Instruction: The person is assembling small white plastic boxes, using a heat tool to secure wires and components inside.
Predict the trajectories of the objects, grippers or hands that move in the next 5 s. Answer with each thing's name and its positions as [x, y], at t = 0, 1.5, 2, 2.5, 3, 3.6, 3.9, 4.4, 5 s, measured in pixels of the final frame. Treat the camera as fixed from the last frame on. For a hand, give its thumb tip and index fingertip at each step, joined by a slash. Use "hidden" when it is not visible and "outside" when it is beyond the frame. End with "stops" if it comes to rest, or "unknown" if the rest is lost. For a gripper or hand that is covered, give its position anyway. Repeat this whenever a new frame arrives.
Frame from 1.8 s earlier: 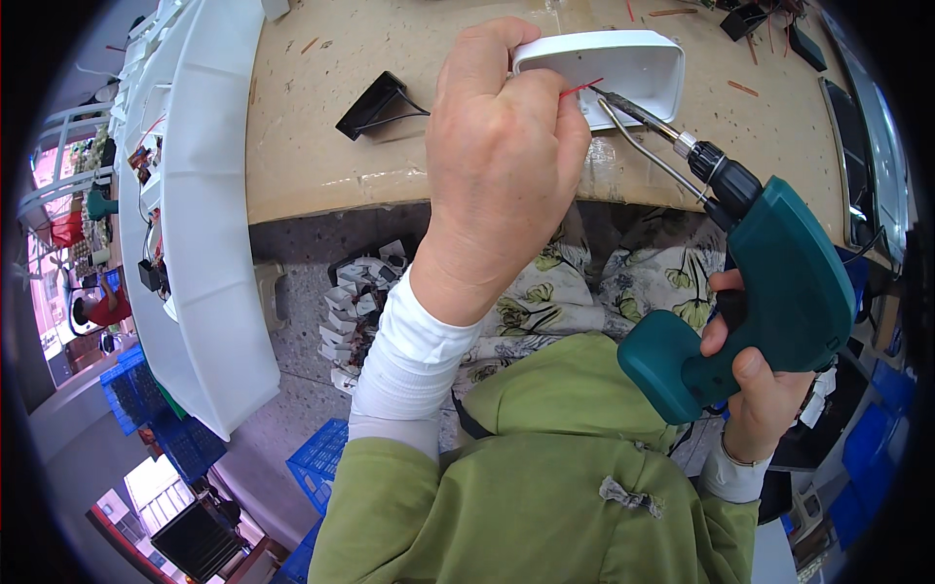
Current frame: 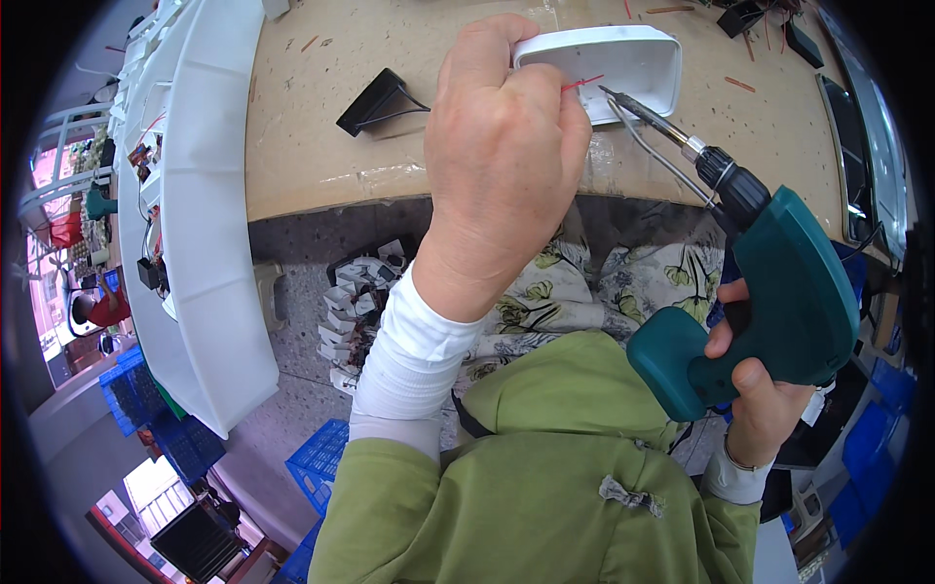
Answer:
green soldering gun: [782, 277] [800, 299] [795, 283] [785, 261] [780, 256] [780, 257] [795, 274] [791, 273] [780, 257]
left hand: [603, 71]/[593, 53] [576, 62]/[578, 9] [568, 61]/[551, 40] [576, 64]/[552, 50] [574, 58]/[554, 46] [573, 54]/[563, 43] [594, 70]/[585, 61] [578, 61]/[559, 48] [572, 58]/[542, 45]
right hand: [754, 364]/[762, 262] [770, 381]/[782, 275] [766, 371]/[776, 265] [749, 346]/[763, 246] [745, 339]/[757, 246] [742, 345]/[755, 251] [759, 357]/[775, 259] [744, 358]/[771, 259] [737, 340]/[759, 245]

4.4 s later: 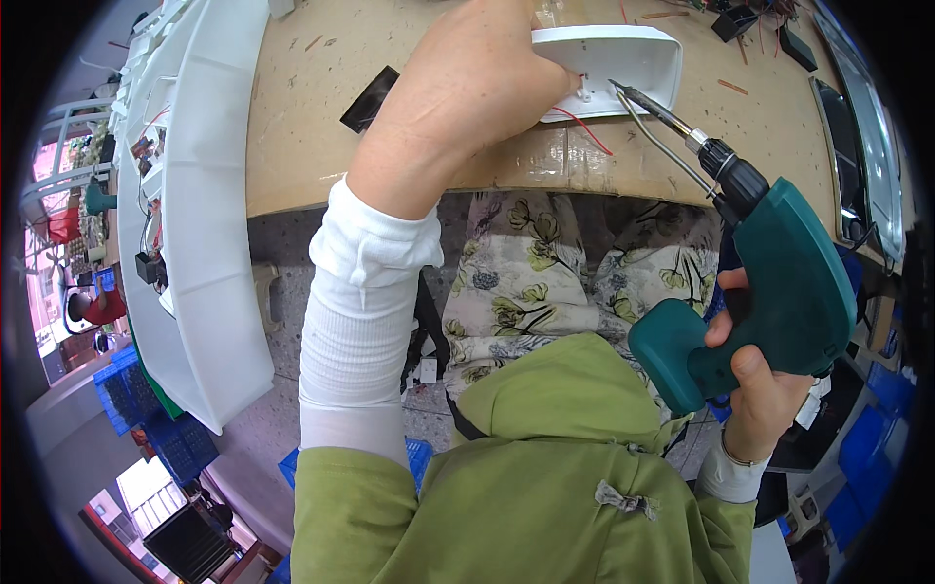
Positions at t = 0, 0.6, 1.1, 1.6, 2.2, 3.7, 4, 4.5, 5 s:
green soldering gun: [785, 269] [773, 252] [787, 269] [809, 308] [812, 315] [790, 290] [789, 285] [790, 266] [781, 244]
left hand: [574, 63]/[556, 51] [568, 60]/[539, 48] [570, 64]/[541, 57] [571, 68]/[542, 60] [574, 152]/[569, 150] [570, 73]/[562, 48] [601, 42]/[592, 34] stops
right hand: [739, 353]/[765, 256] [731, 335]/[752, 243] [744, 353]/[765, 255] [777, 386]/[790, 281] [777, 399]/[791, 287] [762, 373]/[768, 264] [762, 370]/[768, 258] [760, 350]/[770, 243] [747, 323]/[758, 224]

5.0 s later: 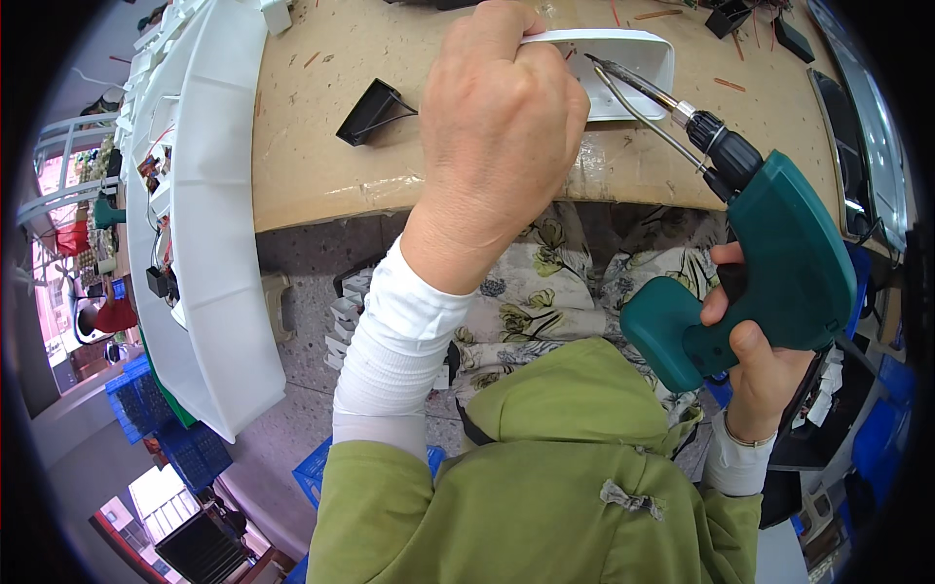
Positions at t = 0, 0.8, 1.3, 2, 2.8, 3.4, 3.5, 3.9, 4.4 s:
green soldering gun: [782, 244] [778, 230] [776, 232] [785, 271] [815, 295] [809, 269] [810, 258] [813, 213] [804, 183]
white plastic box: [600, 74] [599, 74] [597, 75] [601, 79] [580, 75] [592, 63] [602, 61] [607, 51] [606, 48]
black component with red wires: [370, 112] [370, 112] [365, 114] [370, 115] [346, 123] [358, 114] [365, 110] [494, 101] [493, 101]
left hand: [585, 48]/[575, 42] [576, 54]/[565, 46] [577, 44]/[570, 38] [588, 51]/[578, 44] [557, 42]/outside [563, 40]/[541, 40] [571, 39]/[549, 39] [577, 34]/[553, 38] [579, 31]/[551, 35]
right hand: [748, 326]/[759, 224] [739, 316]/[751, 223] [730, 320]/[743, 232] [747, 360]/[763, 245] [772, 387]/[786, 264] [777, 353]/[787, 242] [778, 340]/[786, 233] [772, 301]/[792, 202] [775, 277]/[785, 184]

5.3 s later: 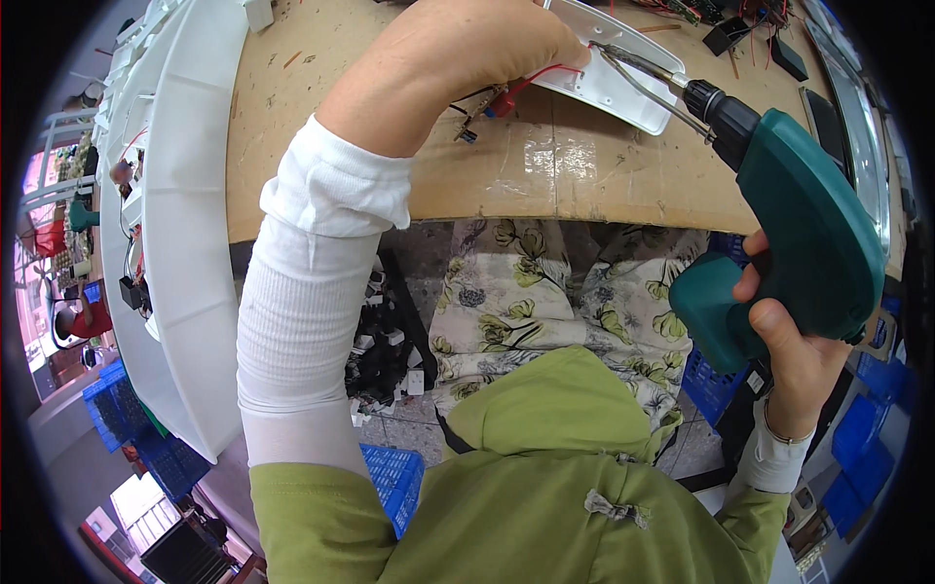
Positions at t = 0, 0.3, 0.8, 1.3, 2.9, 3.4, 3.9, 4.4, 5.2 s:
green soldering gun: [798, 209] [804, 220] [810, 232] [854, 274] [854, 302] [860, 290] [870, 258] [876, 240] [877, 315]
white plastic box: [606, 61] [606, 61] [604, 60] [603, 60] outside hidden hidden hidden hidden
black component with red wires: [485, 109] [488, 108] [487, 104] [490, 99] [406, 103] [101, 200] hidden hidden hidden
left hand: [581, 44]/[544, 38] [582, 42]/[545, 40] [582, 40]/[544, 36] [584, 47]/[552, 43] [436, 24]/[430, 6] unknown
right hand: [755, 305]/[778, 226] [762, 318]/[782, 232] [776, 329]/[790, 230] [816, 363]/[832, 242] [825, 371]/[841, 272] [833, 358]/[841, 258] [858, 325]/[850, 228] [873, 301]/[851, 215] [857, 378]/[862, 280]

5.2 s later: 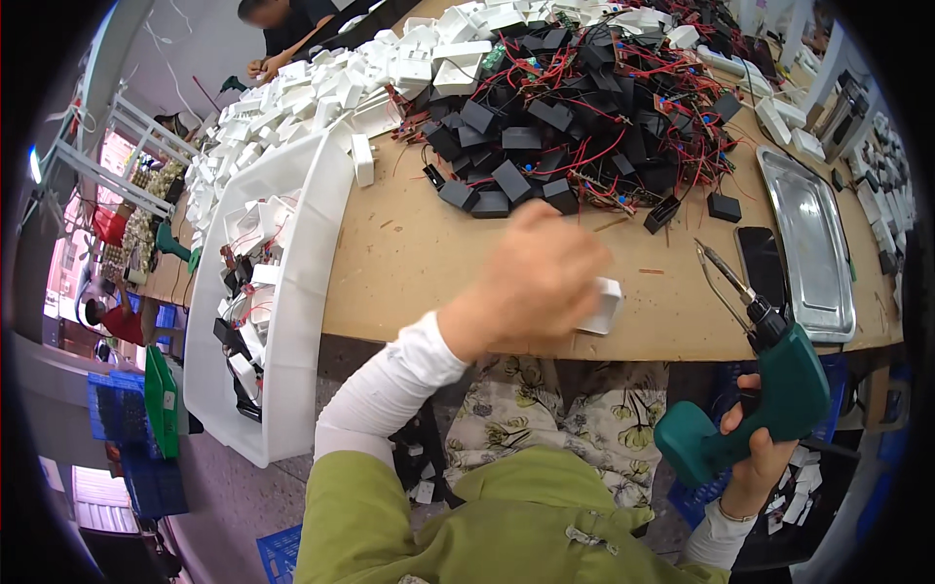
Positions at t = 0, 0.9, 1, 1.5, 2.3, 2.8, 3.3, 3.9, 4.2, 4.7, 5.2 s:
green soldering gun: [786, 383] [796, 372] [796, 372] [766, 364] [764, 366] [758, 367] [702, 342] [679, 332] [674, 328] [673, 314] [687, 321]
white plastic box: [599, 305] [568, 301] stops
black component with red wires: hidden [496, 28] [461, 17] [418, 50] [356, 111] [388, 271] [434, 296] stops
left hand: [580, 261]/[592, 245] outside outside [346, 132]/[347, 126] [262, 111]/[262, 106] [399, 224]/[399, 207] [527, 333]/[536, 325] [528, 337]/[534, 330] [530, 336]/[538, 327] [530, 325]/[538, 317] [547, 306]/[547, 299]
right hand: [764, 434]/[776, 363] [775, 418]/[787, 357] [774, 418]/[787, 357] [745, 419]/[758, 346] [738, 421]/[754, 346] [735, 426]/[743, 350] [700, 389]/[676, 323] [683, 376]/[662, 310] [676, 365]/[656, 306] [674, 349]/[656, 296] [690, 362]/[671, 308]

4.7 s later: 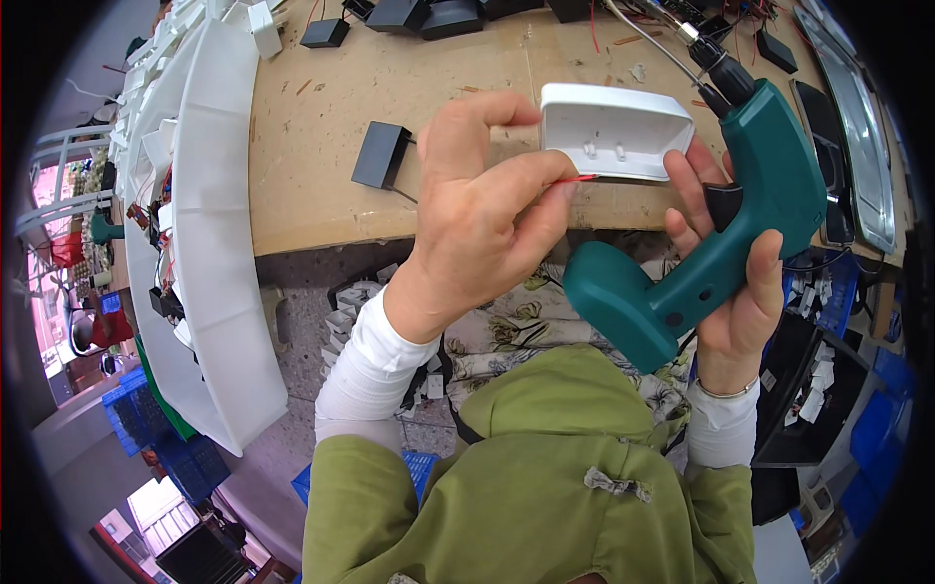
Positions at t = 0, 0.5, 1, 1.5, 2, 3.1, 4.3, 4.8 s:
green soldering gun: [767, 175] [780, 188] [779, 366] [753, 327] [748, 319] [744, 311] [755, 322] [754, 314]
left hand: [545, 179]/[560, 165] [568, 148]/[568, 138] [562, 138]/[565, 130] [600, 134]/[604, 129] [599, 132]/[602, 127] [599, 131]/[602, 126] [593, 118]/[596, 109] [600, 129]/[604, 124]
right hand: [784, 231]/[728, 143] [796, 253]/[746, 164] [740, 437]/[744, 335] [726, 396]/[739, 305] [713, 384]/[734, 295] [698, 378]/[725, 300] [723, 391]/[742, 299] [720, 387]/[738, 294]

